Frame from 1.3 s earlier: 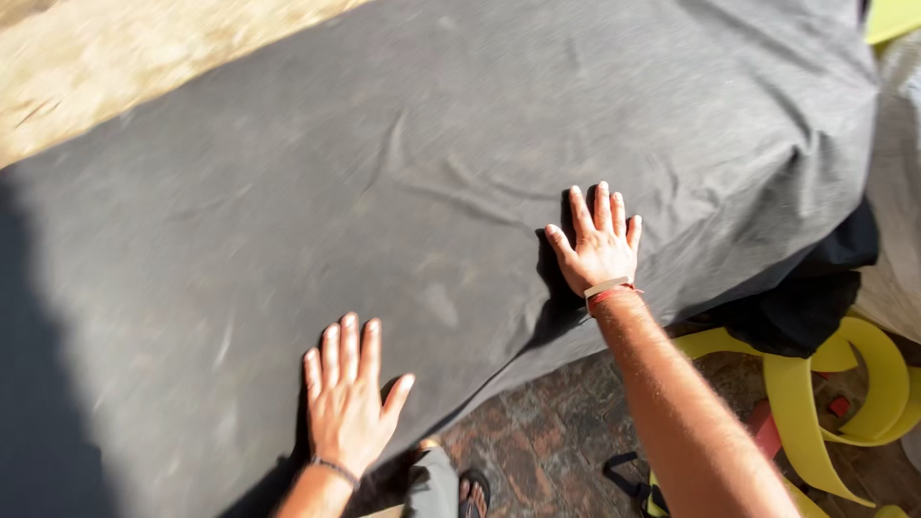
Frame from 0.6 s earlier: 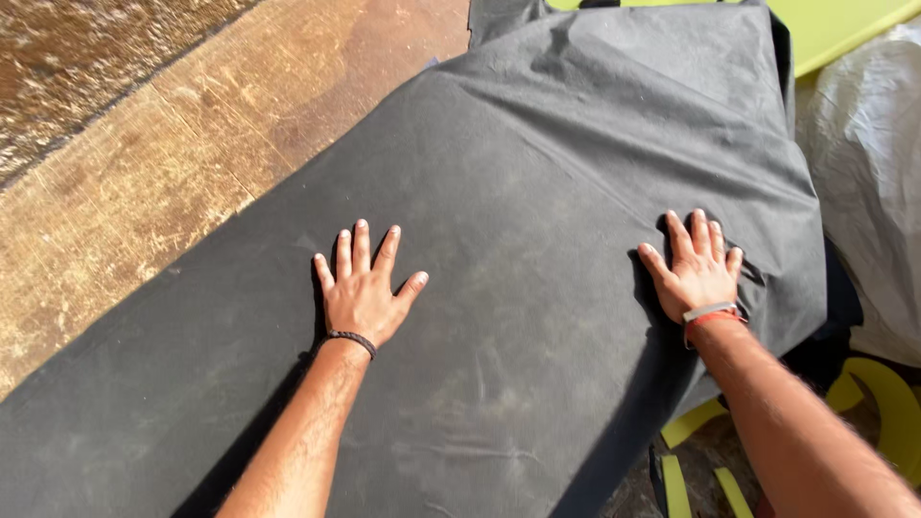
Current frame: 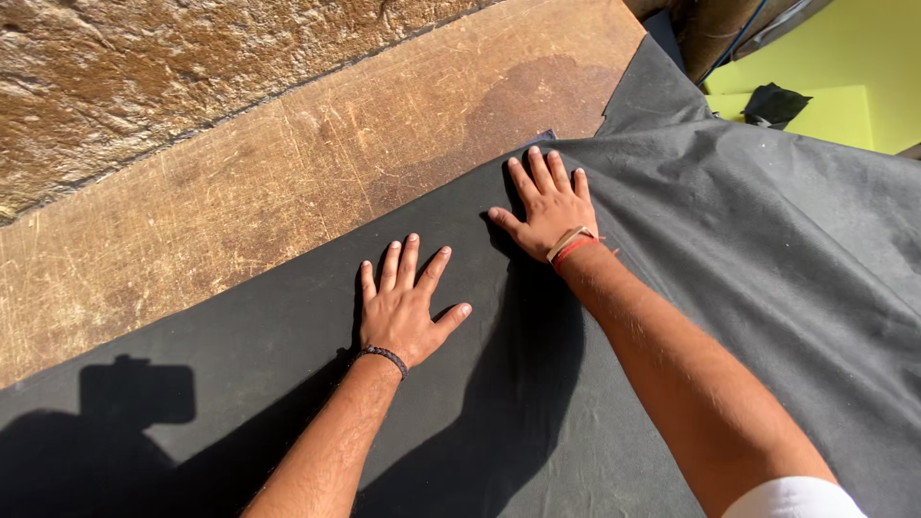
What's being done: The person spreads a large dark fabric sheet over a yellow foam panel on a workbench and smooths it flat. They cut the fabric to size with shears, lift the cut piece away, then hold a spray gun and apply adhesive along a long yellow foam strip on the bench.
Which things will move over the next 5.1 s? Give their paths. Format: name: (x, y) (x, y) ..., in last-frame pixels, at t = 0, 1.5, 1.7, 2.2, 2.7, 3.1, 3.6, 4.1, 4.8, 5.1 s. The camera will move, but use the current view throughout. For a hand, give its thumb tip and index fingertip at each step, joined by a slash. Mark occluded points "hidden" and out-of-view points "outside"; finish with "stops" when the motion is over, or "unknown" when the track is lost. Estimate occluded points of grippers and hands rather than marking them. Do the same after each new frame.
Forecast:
large dark fabric sheet: (504, 374) (504, 374) (504, 374) (504, 374) (504, 374) (504, 374) (504, 374) (504, 374) outside outside
left hand: (466, 308)/(445, 247) outside outside outside outside outside outside outside outside outside
right hand: (490, 212)/(515, 158) outside outside outside outside outside outside outside outside outside

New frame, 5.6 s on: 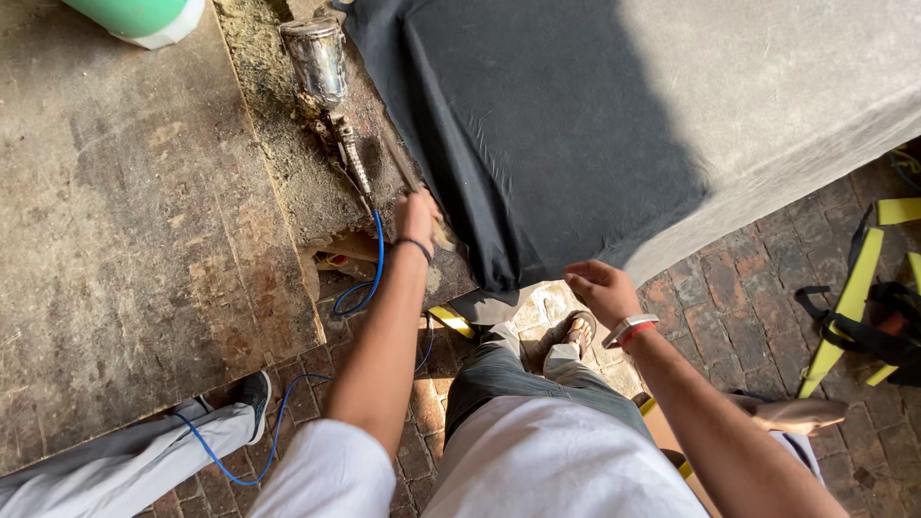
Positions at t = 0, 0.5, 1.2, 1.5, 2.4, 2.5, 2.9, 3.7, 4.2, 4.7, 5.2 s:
large metal shears: (404, 170) (538, 272) (608, 343) (599, 335) (583, 314) (580, 310) (538, 259) (492, 168) (454, 109) outside (611, 201)
large dark fabric sheet: (662, 108) (662, 108) (660, 146) (649, 142) (647, 110) (645, 104) (641, 81) (652, 63) (656, 83) stops
left hand: (426, 185)/(431, 193) (563, 299)/(552, 295) (510, 255)/(515, 241) (514, 263)/(506, 269) (511, 263)/(504, 275) (511, 263)/(504, 275) (506, 265)/(502, 275) (467, 198)/(466, 192) (458, 162)/(438, 127) (457, 155)/(437, 124) (467, 157)/(451, 128)
right hand: (566, 278)/(562, 271) (570, 322)/(543, 316) (620, 380)/(634, 395) (606, 366)/(620, 381) (600, 349)/(610, 365) (587, 340)/(596, 354) (540, 293)/(551, 308) (493, 201)/(507, 220) (459, 150)/(477, 172) (407, 31)/(431, 57) (607, 249)/(616, 268)

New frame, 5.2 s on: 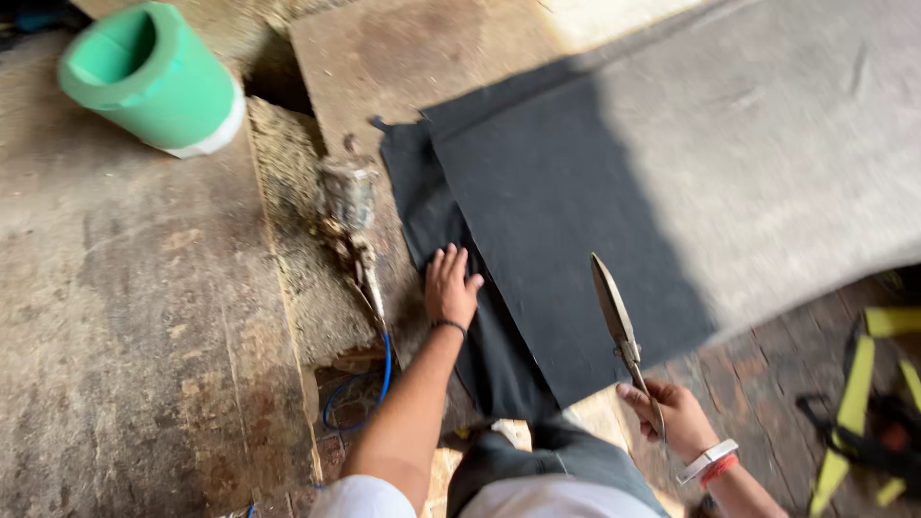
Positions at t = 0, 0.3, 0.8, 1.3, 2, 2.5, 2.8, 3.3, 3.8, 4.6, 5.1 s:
large metal shears: (626, 342) (652, 427) (643, 475) (576, 402) (550, 420) outside outside outside outside outside outside
narrow dark fabric strip: (458, 273) (443, 258) (417, 269) (426, 283) (437, 278) (618, 406) (739, 517) (771, 435) (775, 442) hidden hidden
left hand: (479, 277)/(465, 249) (515, 369)/(529, 358) (502, 380)/(505, 381) (517, 399)/(520, 401) (505, 370)/(506, 364) (784, 463)/(785, 496) outside outside outside outside outside
right hand: (622, 386)/(630, 405) (642, 477)/(646, 495) outside (622, 439)/(623, 383) (586, 457)/(606, 441) outside outside outside outside outside outside

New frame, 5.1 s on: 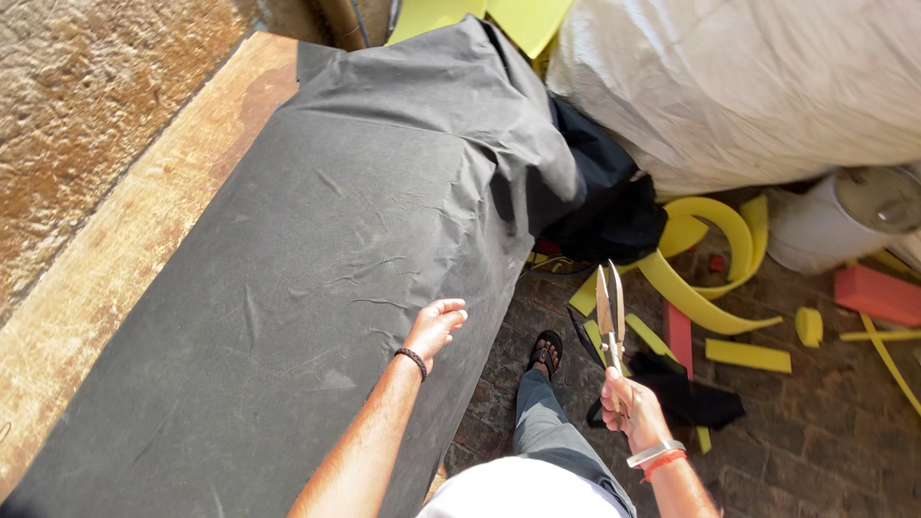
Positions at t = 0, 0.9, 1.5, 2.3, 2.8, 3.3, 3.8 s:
large metal shears: (612, 334) (529, 207) (517, 203) (518, 187) (515, 178) (517, 167) (501, 161)
large dark fabric sheet: (309, 281) (346, 202) (360, 173) (344, 186) (347, 187) (341, 190) (334, 189)
left hand: (463, 315)/(463, 305) (469, 150)/(470, 130) (483, 149)/(478, 150) (479, 151)/(476, 148) (472, 145)/(470, 143) (475, 141)/(473, 141) (476, 138)/(473, 137)
right hand: (613, 370)/(609, 396) (537, 228)/(553, 242) (522, 217)/(541, 234) (529, 198)/(550, 209) (533, 182)/(550, 189) (538, 173)/(557, 174) (514, 169)/(536, 169)

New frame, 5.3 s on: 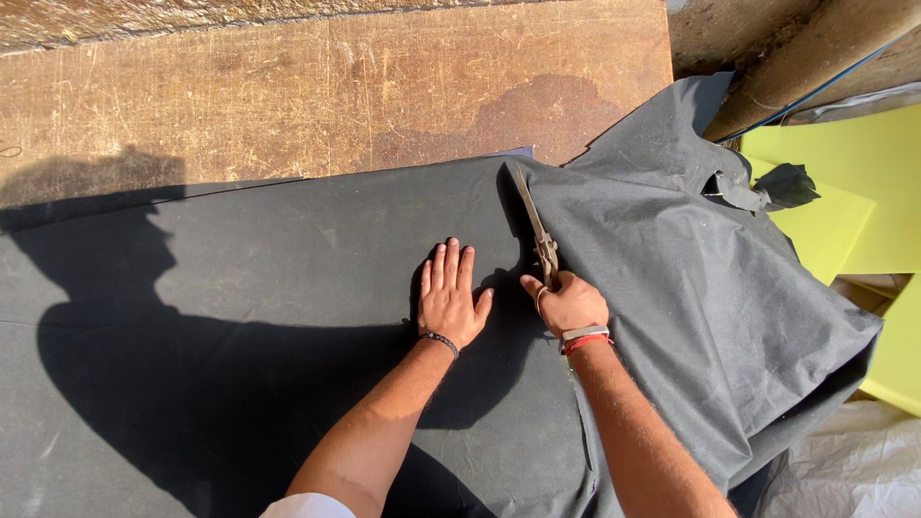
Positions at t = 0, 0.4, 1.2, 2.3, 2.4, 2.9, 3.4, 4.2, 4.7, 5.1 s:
large metal shears: (541, 237) (625, 270) (736, 437) (658, 489) (627, 489) (529, 478) (391, 509) (432, 465) (322, 484) (166, 513)
large dark fabric sheet: (374, 324) (374, 324) (322, 432) (387, 467) (395, 472) (421, 427) (360, 396) (321, 389) (285, 387) (201, 383)
left hand: (488, 290)/(467, 246) (493, 287)/(472, 244) (596, 491)/(590, 460) (580, 486)/(581, 487) (582, 489)/(583, 488) (586, 509)/(586, 512) outside (394, 488)/(391, 484) outside/(391, 514) outside
right hand: (526, 277)/(553, 295) (600, 296)/(611, 321) (716, 478)/(716, 490) outside/(723, 514) outside/(697, 514) (568, 507)/(587, 495) outside/(447, 516) (468, 493)/(479, 482) (354, 510)/(377, 498) outside/(229, 511)

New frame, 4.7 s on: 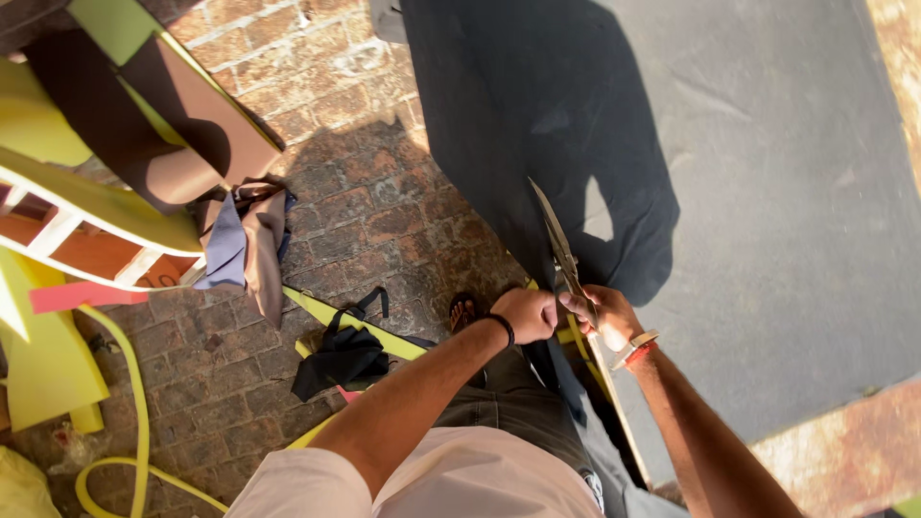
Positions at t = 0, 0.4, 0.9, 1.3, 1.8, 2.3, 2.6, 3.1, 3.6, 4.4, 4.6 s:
large metal shears: (563, 255) (511, 126) (516, 142) (522, 166) (522, 170) (505, 143) (490, 103) outside outside outside outside
large dark fabric sheet: (676, 194) (669, 115) (644, 96) (637, 71) (636, 67) (626, 50) (617, 1) outside outside outside outside
left hand: (549, 329)/(550, 324) (530, 335)/(531, 331) (493, 153)/(476, 147) (496, 103)/(496, 109) (485, 117)/(485, 118) (472, 109)/(468, 113) (461, 111)/(459, 113) (438, 114)/(436, 116) (420, 35)/(422, 37) outside outside
right hand: (563, 296)/(568, 309) (506, 157)/(522, 182) (517, 177)/(527, 194) (526, 214)/(526, 221) (531, 216)/(533, 225) (505, 173)/(508, 193) (488, 138)/(499, 162) outside outside outside/(445, 2) outside

